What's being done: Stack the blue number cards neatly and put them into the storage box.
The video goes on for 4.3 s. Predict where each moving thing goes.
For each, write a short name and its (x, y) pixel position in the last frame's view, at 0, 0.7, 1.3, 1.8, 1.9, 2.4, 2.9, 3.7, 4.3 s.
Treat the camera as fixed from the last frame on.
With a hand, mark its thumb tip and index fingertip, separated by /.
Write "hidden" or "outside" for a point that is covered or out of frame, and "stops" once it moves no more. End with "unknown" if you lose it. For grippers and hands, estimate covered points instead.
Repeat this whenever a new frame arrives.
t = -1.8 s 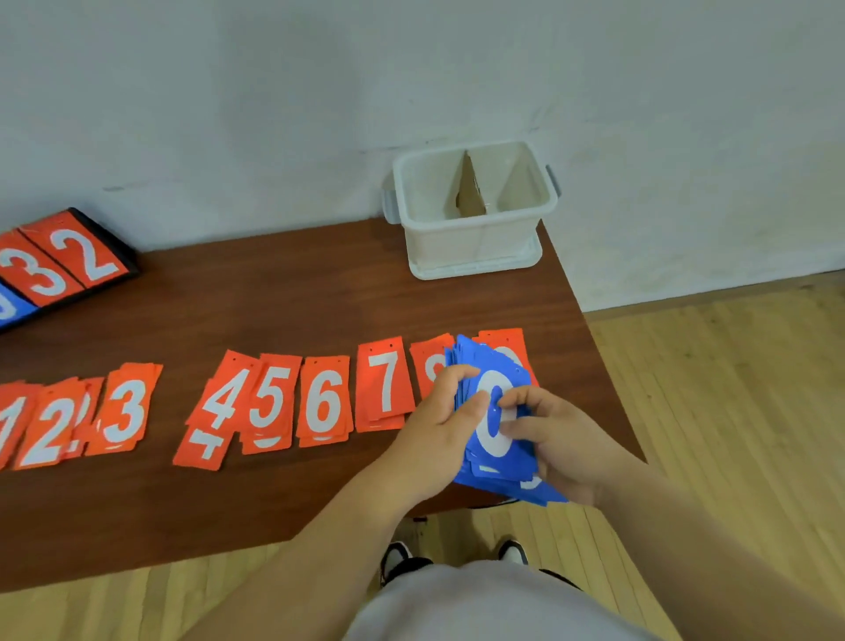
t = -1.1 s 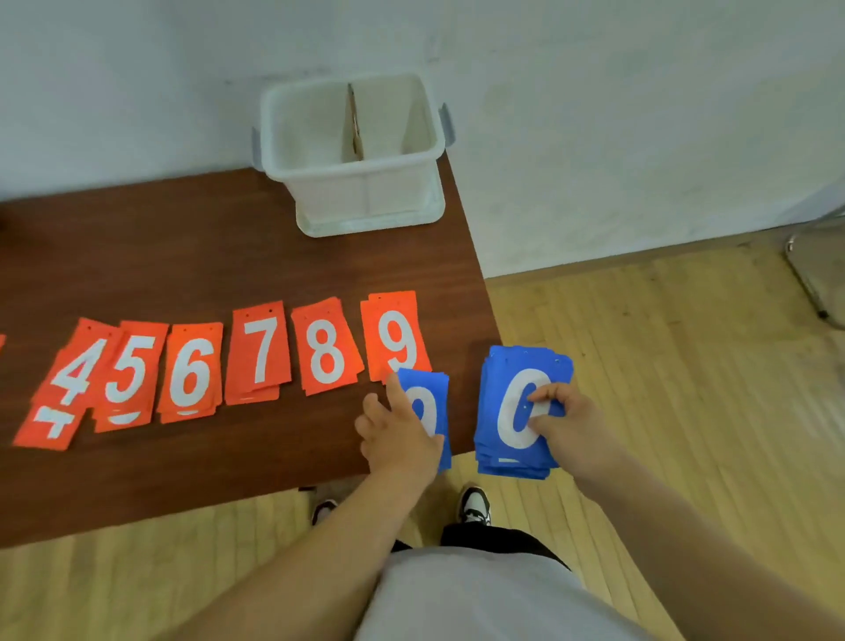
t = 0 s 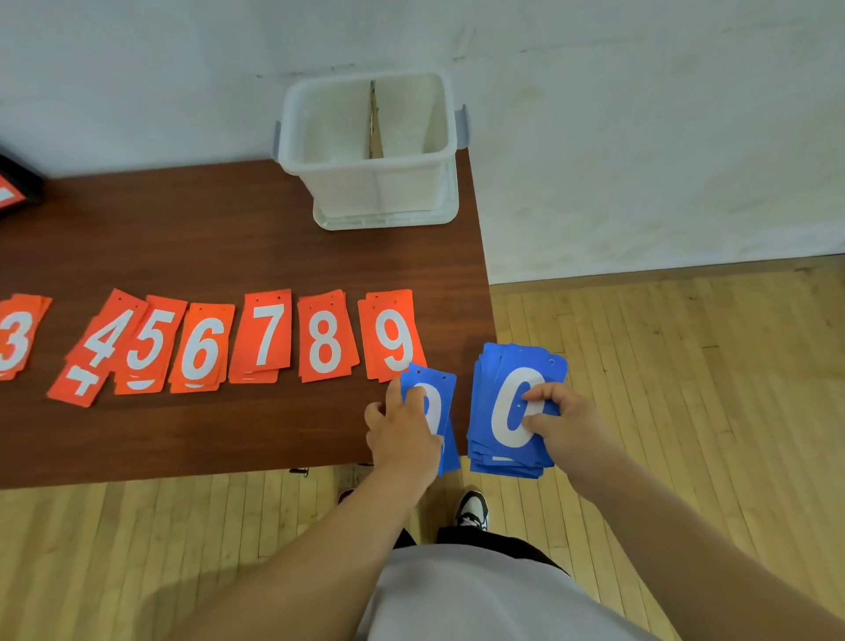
stack of blue number cards: (518, 407) (486, 381) (230, 245) (146, 185) (155, 184) (169, 184) (190, 204) stops
blue number 9 cards: (429, 414) (425, 385) hidden hidden hidden hidden hidden hidden hidden
left hand: (436, 432)/(420, 391) (424, 373)/(437, 361) (222, 255)/(171, 203) (129, 180)/(126, 138) (136, 185)/(145, 153) (150, 182)/(158, 160) (173, 204)/(175, 182) (181, 210)/(175, 180) (179, 210)/(179, 191)
right hand: (525, 418)/(522, 397) (500, 388)/(491, 371) (267, 262)/(283, 192) (170, 179)/(147, 126) (170, 172)/(154, 126) (178, 176)/(176, 147) (211, 203)/(215, 180) (209, 204)/(207, 185) (214, 206)/(214, 196)

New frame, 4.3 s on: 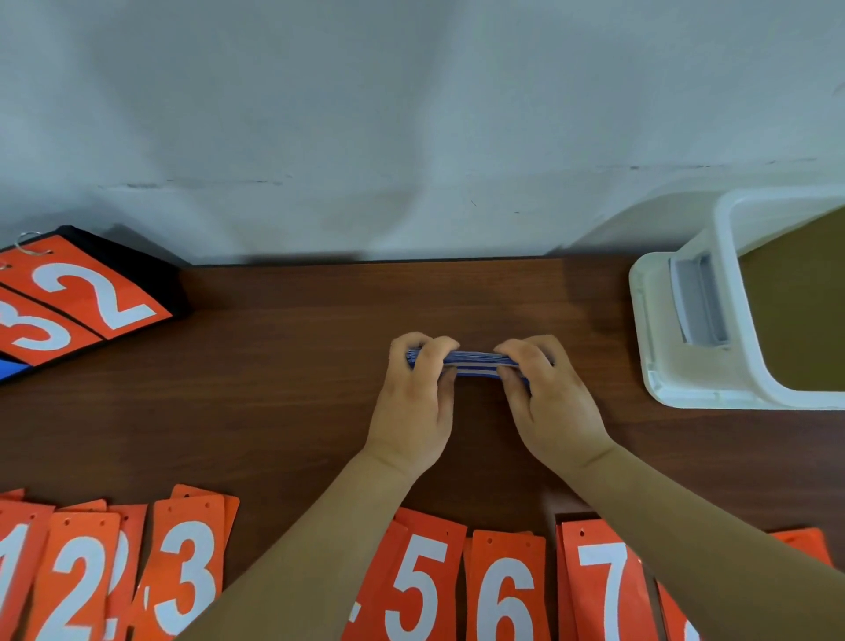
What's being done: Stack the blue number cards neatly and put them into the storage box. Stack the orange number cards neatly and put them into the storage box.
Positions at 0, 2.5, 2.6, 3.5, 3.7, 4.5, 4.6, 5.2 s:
stack of blue number cards: (474, 362) hidden (732, 322) (782, 348) (782, 348) hidden hidden hidden
left hand: (448, 374)/(452, 346) (749, 351)/(758, 282) (750, 351)/(765, 285) outside/(531, 565) outside/(467, 640) outside outside outside

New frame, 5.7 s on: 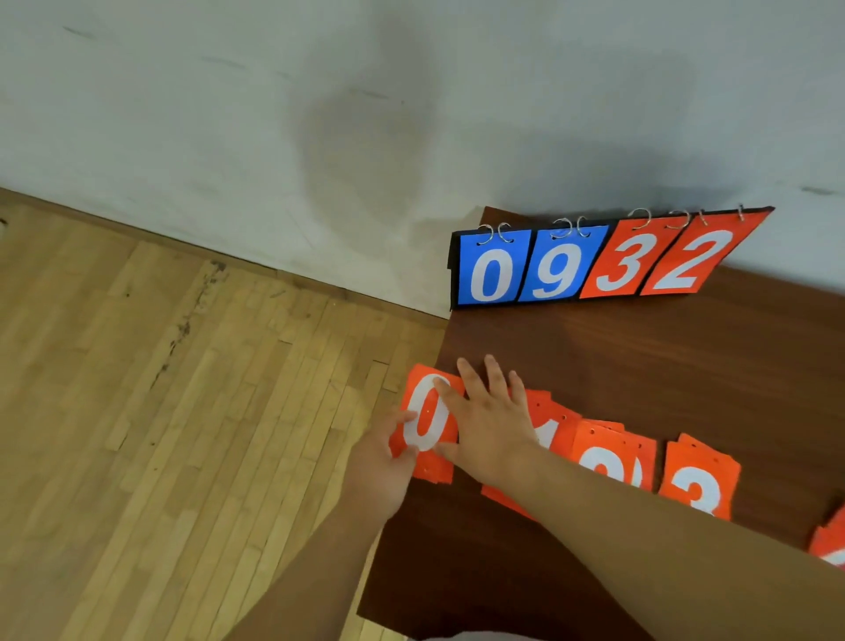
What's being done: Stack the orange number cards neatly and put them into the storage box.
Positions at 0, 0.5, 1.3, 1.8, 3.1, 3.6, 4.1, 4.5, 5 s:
orange card stack with 0 on top: (429, 418) (487, 409) (686, 490) (669, 510) outside (844, 612) (782, 585) (741, 532) (757, 571)
orange number 1 cards: (544, 434) (544, 434) (516, 458) (549, 500) hidden hidden hidden hidden hidden
orange number 2 cards: (610, 460) (610, 460) (610, 460) (610, 460) (594, 481) (602, 489) (577, 493) (631, 505) (712, 494)
left hand: (414, 441)/(415, 409) (467, 436)/(470, 403) (537, 486)/(502, 425) (548, 512)/(547, 469) (632, 534)/(578, 458) (644, 541)/(600, 470) (590, 525)/(572, 470) (636, 528)/(655, 490) (767, 569)/(778, 542)
right hand: (434, 440)/(437, 371) (496, 434)/(491, 374) (716, 525)/(701, 468) (704, 546)/(691, 497) outside outside (815, 626)/(816, 583) (770, 583)/(775, 538) (771, 610)/(775, 574)

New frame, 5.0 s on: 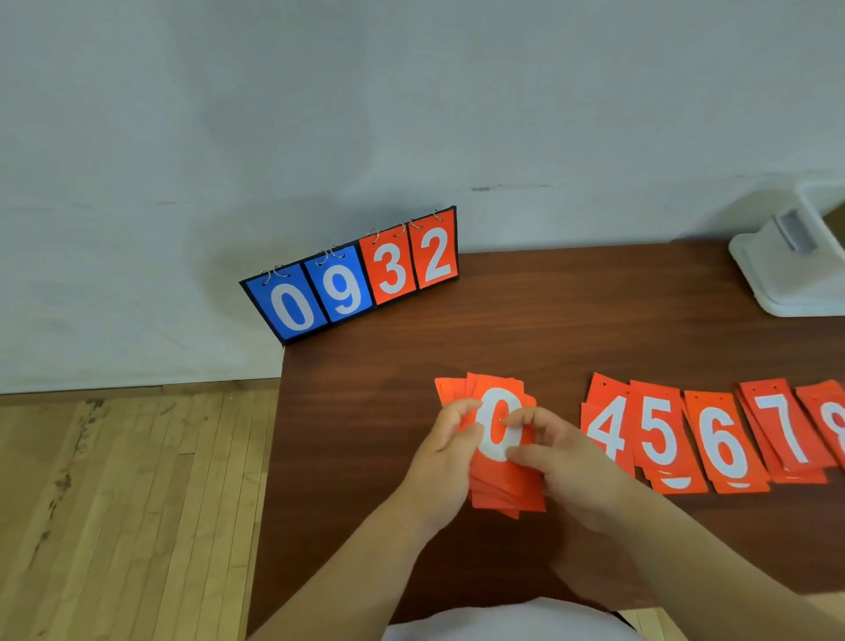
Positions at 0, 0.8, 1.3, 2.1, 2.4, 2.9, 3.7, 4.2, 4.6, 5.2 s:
orange card stack with 0 on top: (499, 434) (661, 416) (666, 406) (632, 425) (679, 427) (754, 422) (739, 393) (702, 412) (761, 422) (843, 415)
orange number 3 cards: hidden (520, 418) (532, 425) (598, 380) hidden hidden hidden hidden hidden hidden
orange number 4 cards: (606, 424) (606, 424) (606, 424) (606, 424) (606, 424) (612, 431) (633, 423) (647, 414) hidden hidden
left hand: (476, 420)/(485, 403) (548, 447)/(495, 405) (534, 437)/(509, 411) (614, 429)/(608, 406) (604, 453)/(579, 417) (629, 455)/(578, 408) (625, 424)/(605, 398) (655, 415)/(668, 393) (651, 442)/(635, 413) (690, 458)/(630, 412)
right hand: (507, 453)/(499, 427) (673, 431)/(666, 409) (673, 418)/(665, 398) (635, 450)/(623, 421) (696, 448)/(685, 422) (773, 436)/(757, 413) (753, 413)/(742, 386) (706, 438)/(693, 407) (775, 437)/(767, 413) outside/(843, 404)

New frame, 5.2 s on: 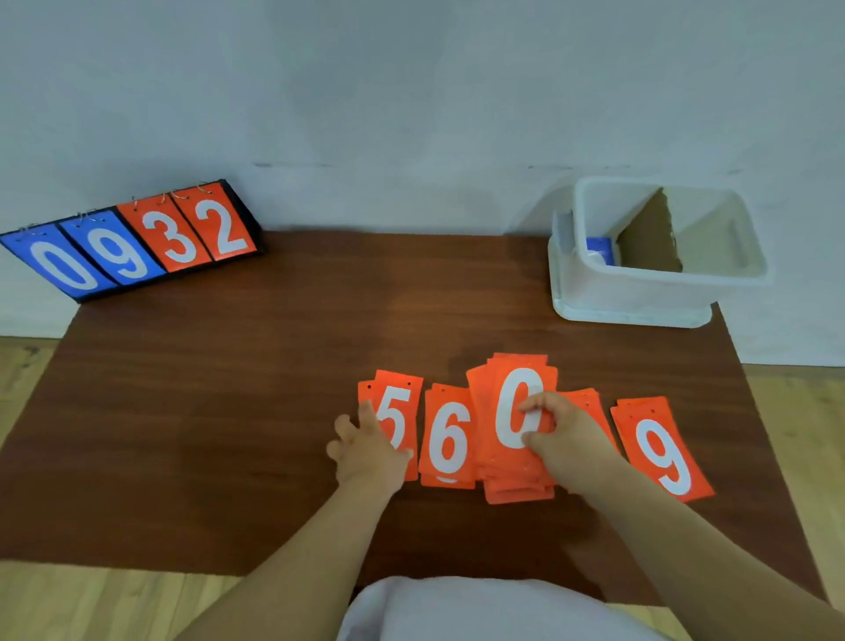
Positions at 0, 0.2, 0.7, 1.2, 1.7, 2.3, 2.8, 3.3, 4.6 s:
orange card stack with 0 on top: (518, 418) (521, 419) (499, 413) (466, 411) (386, 408) (476, 418) (631, 433) (633, 430) (508, 436)
orange number 5 cards: (391, 419) (390, 426) (389, 427) (362, 419) (327, 373) hidden hidden hidden hidden
orange number 6 cards: (449, 437) (449, 437) (449, 437) (449, 437) (449, 437) (449, 437) (458, 426) (457, 433) (449, 407)
left hand: (408, 448)/(363, 398) (408, 454)/(363, 399) (400, 453)/(375, 410) (363, 424)/(360, 404) (338, 403)/(353, 395) (412, 423)/(419, 408) (477, 446)/(429, 398) (477, 448)/(419, 401) (459, 418)/(470, 401)
right hand: (529, 431)/(518, 407) (531, 428)/(521, 406) (505, 422)/(499, 400) (473, 425)/(466, 402) (394, 423)/(390, 401) (486, 432)/(479, 415) (646, 451)/(636, 429) (644, 442)/(638, 423) (511, 454)/(508, 431)

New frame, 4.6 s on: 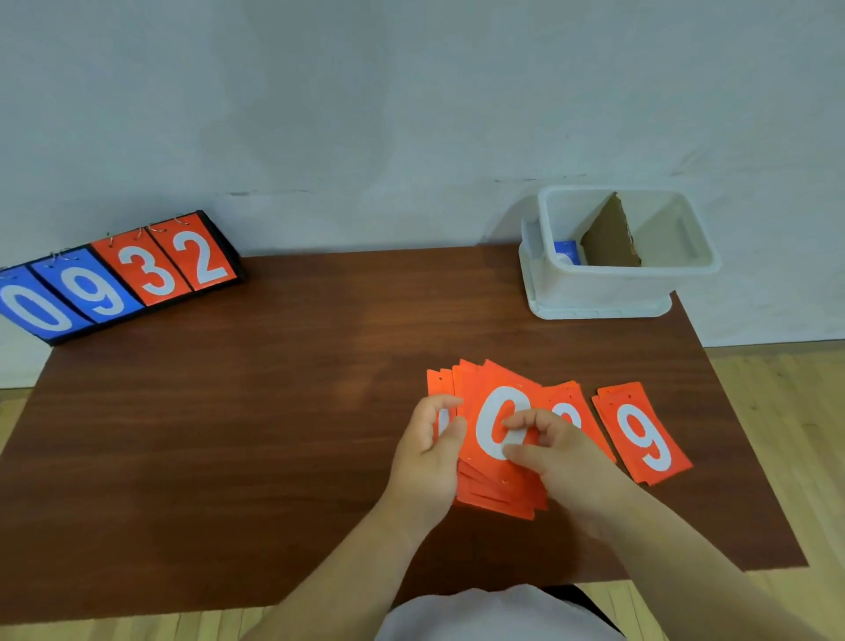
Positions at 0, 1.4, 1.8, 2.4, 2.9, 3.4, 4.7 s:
orange card stack with 0 on top: (502, 431) (698, 431) (675, 424) (598, 405) (623, 407) (745, 411) (716, 346)
orange number 7 cards: hidden (521, 430) (524, 422) (537, 393) hidden hidden hidden
orange number 8 cards: (569, 414) (569, 414) (569, 414) hidden hidden (576, 424) (587, 396)
left hand: (454, 419)/(463, 401) (542, 454)/(493, 400) (536, 437)/(522, 404) (538, 411)/(560, 375) (584, 431)/(599, 398) (603, 444)/(540, 407) (584, 390)/(571, 368)
right hand: (506, 448)/(501, 427) (705, 440)/(698, 421) (681, 432)/(675, 413) (601, 425)/(597, 399) (625, 432)/(623, 405) (757, 428)/(754, 413) (723, 370)/(718, 343)

